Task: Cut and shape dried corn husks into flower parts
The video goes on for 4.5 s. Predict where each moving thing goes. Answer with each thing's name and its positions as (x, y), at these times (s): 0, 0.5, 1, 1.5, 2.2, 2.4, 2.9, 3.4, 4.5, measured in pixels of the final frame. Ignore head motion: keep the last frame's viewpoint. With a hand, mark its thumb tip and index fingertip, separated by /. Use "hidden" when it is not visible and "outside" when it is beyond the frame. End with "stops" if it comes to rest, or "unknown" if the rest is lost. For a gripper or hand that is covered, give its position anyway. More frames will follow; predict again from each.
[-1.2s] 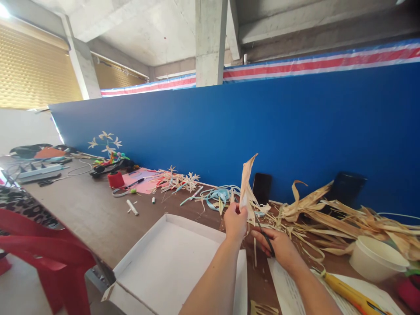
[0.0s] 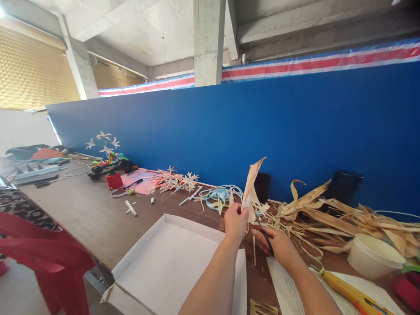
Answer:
right hand: (254, 232)/(250, 227) (254, 232)/(250, 227) (254, 230)/(251, 227) (254, 231)/(251, 228) (253, 231)/(251, 228) (255, 228)/(252, 226) (256, 227)/(253, 227) (256, 227)/(252, 226) (251, 230)/(252, 240)

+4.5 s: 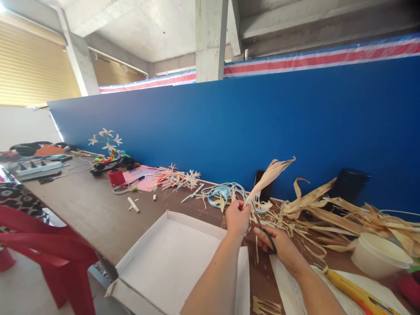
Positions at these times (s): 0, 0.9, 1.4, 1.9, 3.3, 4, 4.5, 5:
dried corn husk with fringed edge: (261, 186) (256, 184) (251, 185) (247, 186) (249, 190) stops
right hand: (255, 228)/(255, 238) (254, 230)/(251, 230) (253, 231)/(257, 240) (254, 231)/(258, 239) (256, 229)/(252, 226) stops

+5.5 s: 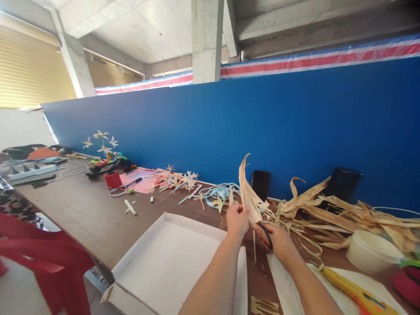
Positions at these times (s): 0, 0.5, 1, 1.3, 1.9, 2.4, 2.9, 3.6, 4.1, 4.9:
dried corn husk with fringed edge: (247, 192) (245, 194) (244, 194) (246, 195) (246, 195) (244, 194) (260, 200) (250, 200) (248, 202) (253, 201)
black-handled scissors: (264, 230) (265, 230) (264, 230) (265, 230) (266, 230) (267, 229) (285, 222) (273, 223) (277, 221) (284, 219)
left hand: (248, 207)/(247, 212) (249, 207)/(247, 213) (250, 209)/(248, 215) (252, 209)/(250, 216) (252, 209)/(250, 215) (248, 207)/(248, 214) (258, 213)/(256, 219) (253, 208)/(251, 211) (250, 209)/(249, 212) (251, 210)/(253, 214)
right hand: (253, 227)/(255, 234) (253, 227)/(259, 238) (253, 227)/(260, 239) (254, 226)/(261, 239) (254, 225)/(262, 239) (255, 225)/(254, 226) (271, 218)/(273, 210) (258, 223)/(260, 212) unknown

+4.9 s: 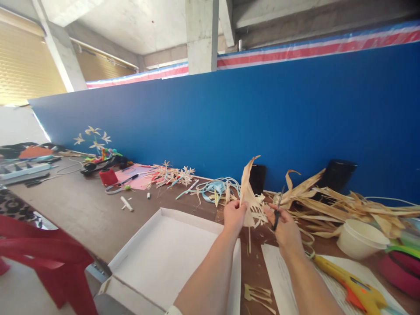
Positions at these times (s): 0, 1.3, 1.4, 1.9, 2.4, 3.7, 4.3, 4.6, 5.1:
dried corn husk with fringed edge: (248, 194) (236, 186) (230, 185) (229, 184) (231, 185) (231, 185) (233, 184) (240, 183) (239, 184)
black-handled scissors: (278, 211) (265, 220) (258, 221) (254, 224) stops
left hand: (246, 203)/(247, 207) (236, 200)/(238, 202) (232, 198)/(234, 201) (232, 198)/(234, 200) (236, 200)/(236, 201) (233, 198)/(234, 200) (233, 198)/(234, 200) (237, 199)/(238, 201) (237, 200)/(239, 203)
right hand: (264, 210)/(267, 204) (254, 213)/(253, 213) (249, 217)/(247, 218) (245, 221)/(243, 225) (245, 222)/(250, 232) (245, 223)/(253, 235) (244, 224)/(244, 226) stops

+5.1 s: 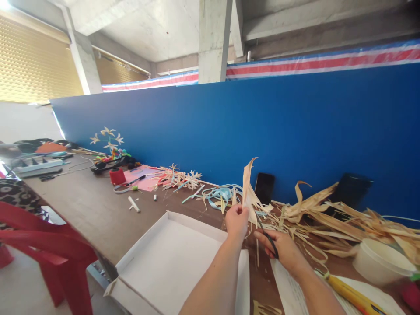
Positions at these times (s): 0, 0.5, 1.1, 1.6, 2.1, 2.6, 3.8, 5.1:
dried corn husk with fringed edge: (248, 192) (257, 194) (256, 195) (260, 194) (263, 194) (263, 194) (260, 187) (252, 188)
left hand: (246, 209)/(248, 212) (253, 212)/(254, 215) (256, 213)/(257, 216) (252, 209)/(252, 214) stops
right hand: (255, 235)/(253, 235) (258, 232)/(255, 234) (259, 230)/(261, 239) (258, 232)/(260, 238) (258, 233)/(267, 247) (257, 233)/(270, 250) (254, 231)/(255, 242) (254, 233)/(250, 233)

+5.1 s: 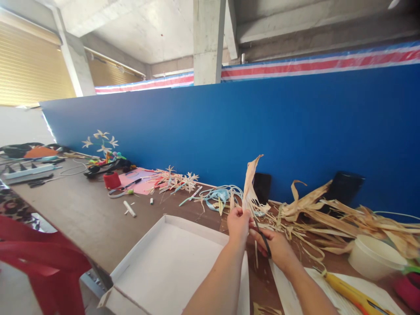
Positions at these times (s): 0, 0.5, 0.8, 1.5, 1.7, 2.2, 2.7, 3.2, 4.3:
dried corn husk with fringed edge: (249, 189) (247, 190) (247, 190) (243, 194) (244, 192) (248, 192) (252, 194) (248, 195) (242, 197)
right hand: (252, 234)/(248, 234) (252, 234)/(250, 238) (252, 234)/(251, 239) (251, 235)/(248, 233) (251, 235)/(248, 234) (253, 233)/(250, 234) (254, 231)/(250, 230) (252, 233)/(249, 233) (252, 233)/(254, 242)

